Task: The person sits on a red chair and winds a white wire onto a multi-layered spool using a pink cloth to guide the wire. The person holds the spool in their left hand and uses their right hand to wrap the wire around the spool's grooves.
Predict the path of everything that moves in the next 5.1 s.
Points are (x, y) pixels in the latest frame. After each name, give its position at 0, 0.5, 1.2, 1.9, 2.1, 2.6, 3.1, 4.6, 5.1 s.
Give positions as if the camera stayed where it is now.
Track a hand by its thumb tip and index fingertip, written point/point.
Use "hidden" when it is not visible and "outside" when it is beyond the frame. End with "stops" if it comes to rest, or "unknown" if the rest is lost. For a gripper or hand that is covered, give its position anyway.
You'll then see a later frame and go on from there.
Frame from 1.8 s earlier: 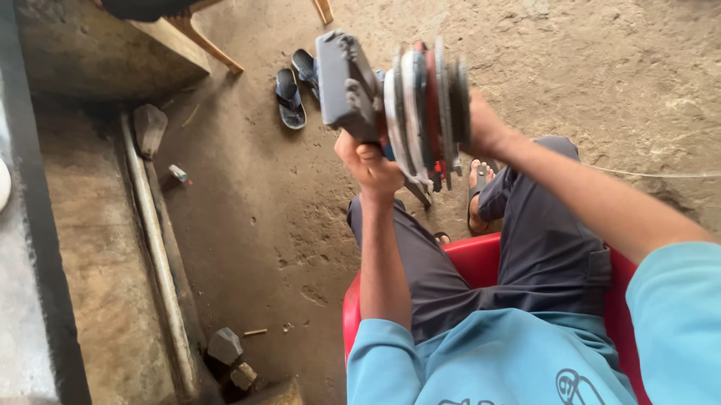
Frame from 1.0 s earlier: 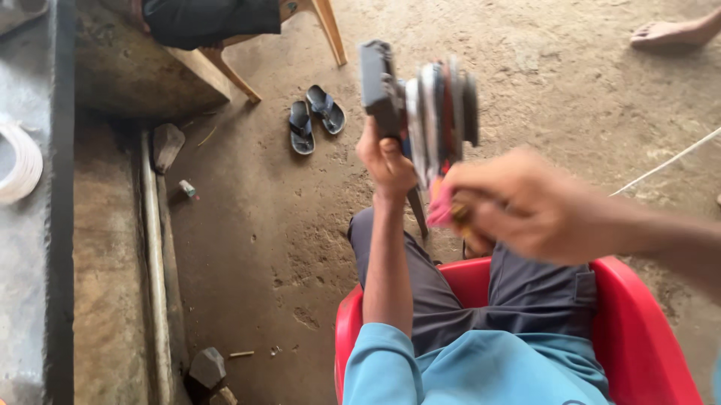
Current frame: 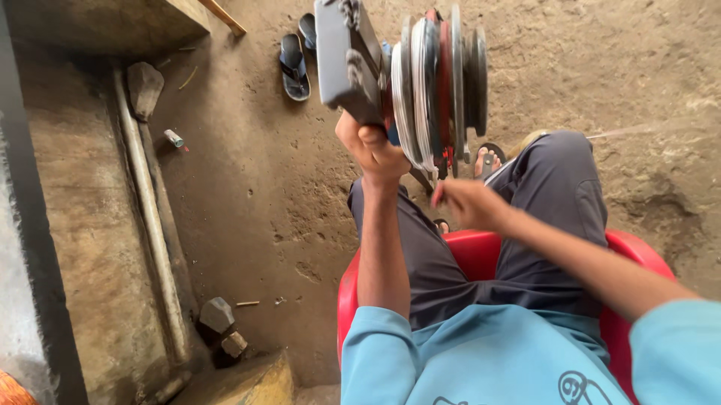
multi-groove metal winding spool: (415, 88) (425, 93) (410, 118) (423, 72) (454, 92) (469, 150) (402, 126) (399, 80) (397, 81)
pink cloth: (437, 195) (460, 227) (453, 221) (450, 218) (485, 213) (470, 80) hidden (423, 172) (426, 170)
white wire: (614, 133) (427, 113) (422, 119) outside (457, 103) (470, 158) (517, 60) (496, 175) (676, 135)
left hand: (365, 130)/(390, 103) (370, 132)/(392, 87) (367, 161)/(383, 136) (378, 121)/(394, 75) (401, 136)/(411, 82) (413, 196)/(413, 121) (368, 151)/(367, 110) (356, 114)/(372, 102) (353, 116)/(371, 94)
right hand: (448, 198)/(445, 197) (480, 223)/(461, 241) (429, 97)/(429, 91) (464, 222)/(461, 219) (507, 216)/(499, 230) (489, 63)/(484, 51) (446, 109)/(447, 106) (431, 173)/(426, 181) (434, 168)/(424, 171)

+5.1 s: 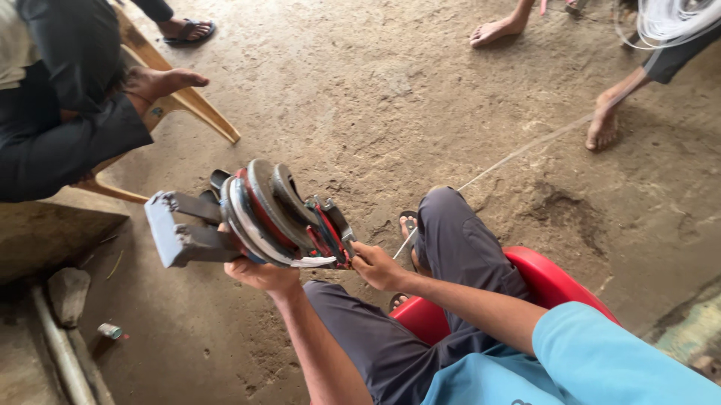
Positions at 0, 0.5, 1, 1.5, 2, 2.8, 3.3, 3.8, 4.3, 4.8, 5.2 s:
multi-groove metal winding spool: (265, 219) (260, 223) (270, 220) (255, 220) (261, 215) (311, 257) (273, 236) (261, 225) (298, 239) (271, 235) (258, 241)
pink cloth: (346, 261) (348, 259) (356, 261) (353, 266) (350, 289) (293, 192) (326, 249) (351, 293) (270, 184) (300, 223) (322, 253)
white wire: (507, 158) (516, 155) (505, 169) (497, 173) (462, 184) (324, 247) (507, 197) (448, 181) (257, 199) (502, 161) (527, 205)
left hand: (233, 267)/(252, 235) (232, 269)/(254, 233) (240, 272)/(259, 237) (229, 271)/(253, 232) (232, 267)/(246, 216) (270, 316)/(269, 246) (247, 295)/(274, 267) (226, 274)/(240, 223) (262, 297)/(267, 233) (235, 294)/(264, 251) (223, 292)/(238, 236)
right hand: (352, 256)/(345, 262) (352, 258)/(346, 259) (356, 259)/(353, 260) (360, 267)/(361, 269) (360, 287)/(348, 285) (292, 173)/(285, 175) (351, 231)/(343, 222) (362, 289)/(359, 296) (274, 187)/(282, 198) (320, 194)/(303, 178) (355, 248)/(344, 247)

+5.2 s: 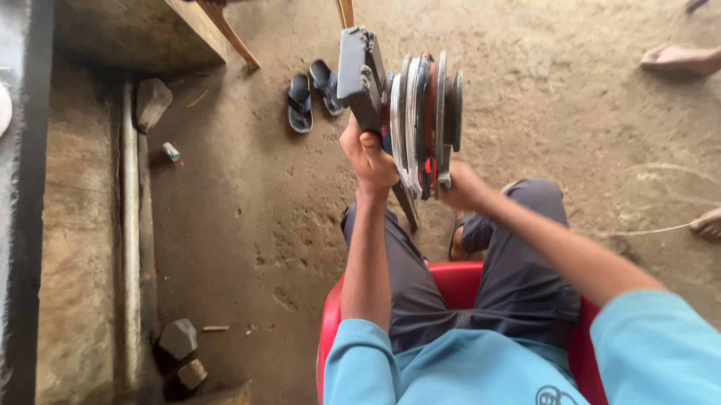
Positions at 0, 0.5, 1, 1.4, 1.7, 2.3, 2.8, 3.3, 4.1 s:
multi-groove metal winding spool: (408, 115) (436, 116) (442, 151) (416, 124) (408, 104) (437, 113) (445, 151) (382, 121) (426, 118)
pink cloth: (495, 144) (492, 190) (454, 77) (436, 169) (429, 203) (484, 155) (446, 93) (451, 101) (464, 121)
white wire: (636, 233) (657, 197) (445, 98) (414, 140) (685, 259) (452, 110) (672, 112) (585, 143) (440, 113)
left hand: (365, 138)/(382, 104) (388, 139)/(404, 106) (395, 180)/(406, 136) (378, 157)/(392, 153) (370, 135)/(391, 122) (402, 148)/(418, 113) (395, 185)/(407, 153) (350, 151)/(370, 114) (391, 147)/(407, 113)
right hand: (434, 188)/(425, 182) (494, 183)/(477, 208) (450, 64)/(454, 59) (443, 168)/(437, 160) (438, 207)/(435, 202) (503, 155)/(488, 173) (453, 91)/(456, 85) (438, 179)/(432, 176) (478, 130)/(465, 139)

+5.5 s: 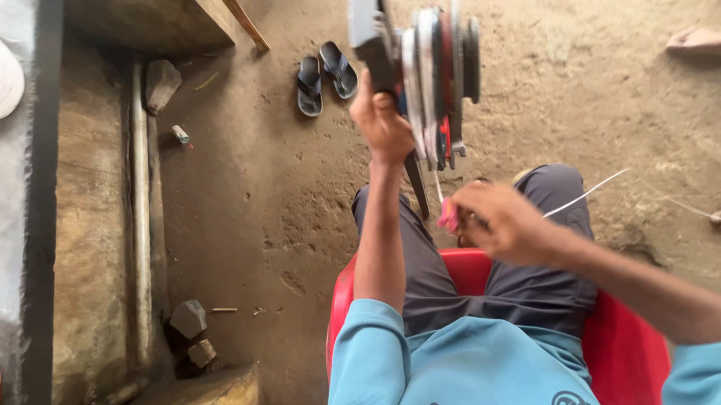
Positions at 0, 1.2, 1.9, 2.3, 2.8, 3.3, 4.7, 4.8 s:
multi-groove metal winding spool: (422, 68) (415, 81) (460, 70) (461, 88) (421, 88) (440, 71) (415, 58) (422, 56)
pink cloth: (449, 215) hidden (514, 112) (481, 30) (457, 123) (440, 189) (433, 179) (436, 190)
white wire: (586, 194) (603, 146) (470, 131) (468, 97) (589, 115) (444, 82) (637, 150) (642, 141)
left hand: (376, 103)/(394, 70) (371, 117)/(394, 106) (412, 91)/(426, 61) (410, 122)/(422, 85) (383, 116)/(398, 88) (393, 95)/(408, 71) (371, 86)/(391, 64) (375, 82)/(391, 50)
right hand: (465, 224)/(456, 222) (447, 156)/(436, 147) (518, 121)/(506, 133) (499, 19)/(497, 11) (448, 132)/(445, 119) (450, 197)/(444, 196) (438, 186)/(433, 183) (440, 196)/(435, 191)

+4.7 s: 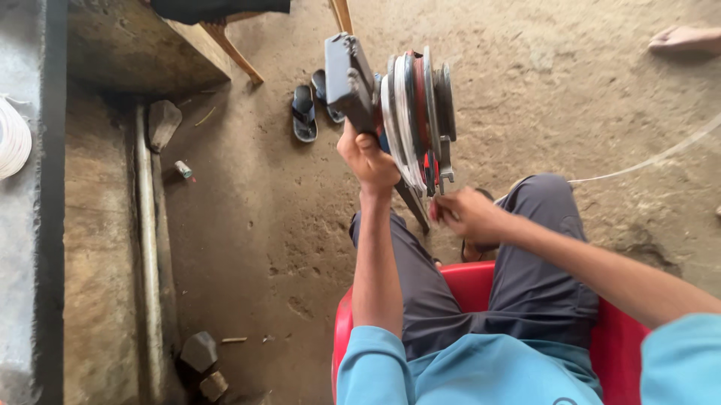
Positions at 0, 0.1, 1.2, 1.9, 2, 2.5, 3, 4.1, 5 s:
multi-groove metal winding spool: (400, 110) (405, 108) (427, 169) (396, 99) (397, 105) (443, 130) (416, 131) (439, 143) (387, 99)
pink cloth: (435, 209) (438, 221) (427, 113) (431, 204) (439, 223) (494, 105) hidden (488, 47) (443, 205)
white wire: (631, 169) (632, 162) (426, 173) (634, 170) (658, 140) (477, 156) (409, 145) (475, 84) (616, 156)
left hand: (360, 142)/(380, 114) (363, 139)/(378, 103) (409, 184)/(407, 177) (359, 130)/(376, 116) (361, 132)/(375, 108) (405, 157)/(416, 126) (378, 162)/(385, 133) (393, 176)/(410, 141) (348, 135)/(372, 128)
right hand: (440, 215)/(435, 212) (442, 226)/(437, 222) (436, 110)/(436, 107) (433, 209)/(432, 207) (442, 224)/(439, 226) (511, 112)/(519, 123) (453, 101)/(463, 100) (502, 47)/(506, 41) (446, 208)/(442, 203)

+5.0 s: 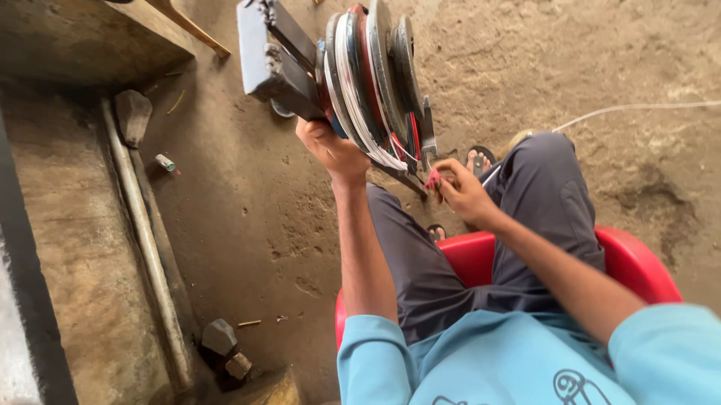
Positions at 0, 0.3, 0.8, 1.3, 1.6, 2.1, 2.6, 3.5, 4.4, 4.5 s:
multi-groove metal winding spool: (349, 81) (349, 74) (349, 80) (364, 75) (373, 79) (369, 80) (372, 81) (382, 83) stops
pink cloth: (434, 180) (431, 186) (425, 194) (427, 194) (439, 191) (443, 191) (445, 188) (447, 192) (438, 200) (437, 199)
white wire: (620, 108) (621, 119) (611, 117) (616, 127) (619, 128) (619, 120) (615, 116) stops
left hand: (309, 131)/(339, 114) (308, 124)/(336, 110) (304, 123)/(332, 93) (318, 114)/(343, 78) (324, 115)/(344, 70) (322, 116)/(337, 64) (325, 115)/(338, 67) (329, 113)/(346, 70) stops
right hand: (437, 182)/(433, 178) (436, 186)/(434, 181) (434, 185)/(427, 197) (432, 187)/(422, 200) (445, 183)/(431, 193) (448, 187)/(434, 195) (456, 180)/(435, 188) (450, 197)/(456, 188) (451, 192)/(440, 201) (451, 193)/(437, 202)

